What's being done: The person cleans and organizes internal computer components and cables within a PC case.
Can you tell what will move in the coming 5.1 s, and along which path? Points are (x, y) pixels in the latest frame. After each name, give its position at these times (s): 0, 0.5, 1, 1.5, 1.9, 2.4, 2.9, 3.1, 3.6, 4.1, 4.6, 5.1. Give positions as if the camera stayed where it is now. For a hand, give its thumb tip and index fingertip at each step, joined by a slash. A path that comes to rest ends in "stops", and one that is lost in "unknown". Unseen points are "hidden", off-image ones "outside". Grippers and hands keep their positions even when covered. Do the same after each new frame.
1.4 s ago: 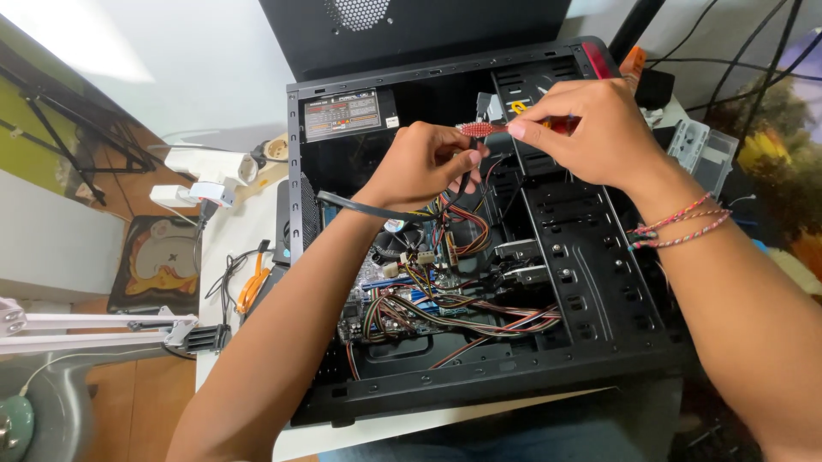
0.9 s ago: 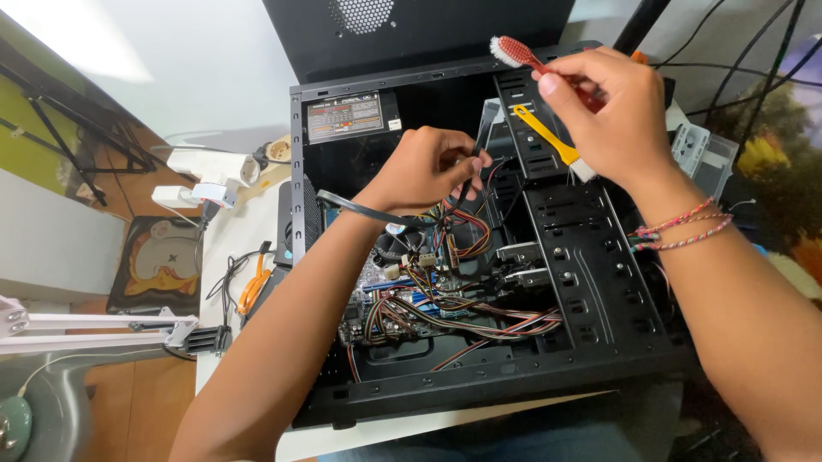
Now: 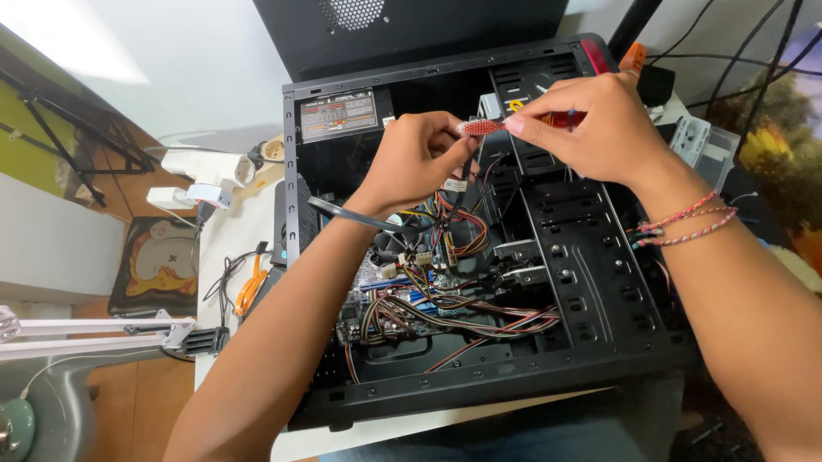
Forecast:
red toothbrush: (516, 124) (510, 129) (511, 130) (514, 127) (522, 110) (523, 108) (523, 106) (516, 119) (519, 118) (538, 74) (512, 119) (509, 130)
flat black SATA cable: (408, 228) (412, 229) (414, 250) (414, 229) (413, 228) (413, 230) (410, 225) (408, 227) (407, 221) (406, 228) (411, 232) (414, 235)
left hand: (474, 140)/(471, 145) (467, 141)/(468, 141) (465, 147)/(457, 146) (463, 139)/(459, 143) (467, 132)/(467, 136) (470, 134)/(466, 140) (468, 128)/(464, 133) (473, 130)/(475, 135) (474, 133)/(472, 138) (478, 141)/(469, 143) (492, 160)/(482, 171) (489, 163)/(489, 161)
right hand: (514, 127)/(523, 123) (506, 132)/(515, 125) (507, 133)/(516, 124) (511, 129)/(518, 121) (521, 113)/(529, 103) (523, 109)/(532, 102) (523, 107)/(534, 103) (518, 122)/(525, 110) (517, 122)/(526, 114) (537, 86)/(545, 80) (505, 139)/(499, 119) (500, 150)/(502, 138)

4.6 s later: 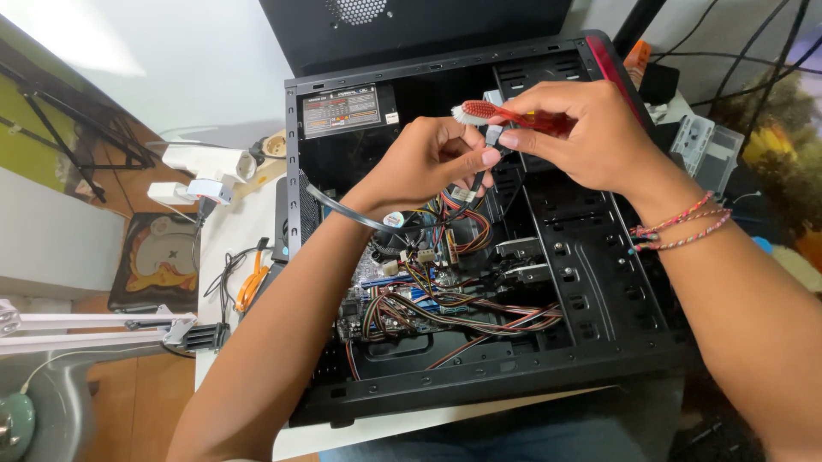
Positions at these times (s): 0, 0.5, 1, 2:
red toothbrush: (516, 118) (513, 129) (533, 108) (534, 115)
flat black SATA cable: (414, 231) (417, 233) (409, 217) (402, 204)
left hand: (496, 159)/(486, 170) (493, 161)/(492, 160) (479, 138)/(484, 142) (474, 124)/(491, 127)
right hand: (509, 138)/(504, 117) (504, 149)/(506, 137) (533, 108)/(544, 103) (530, 119)/(538, 109)

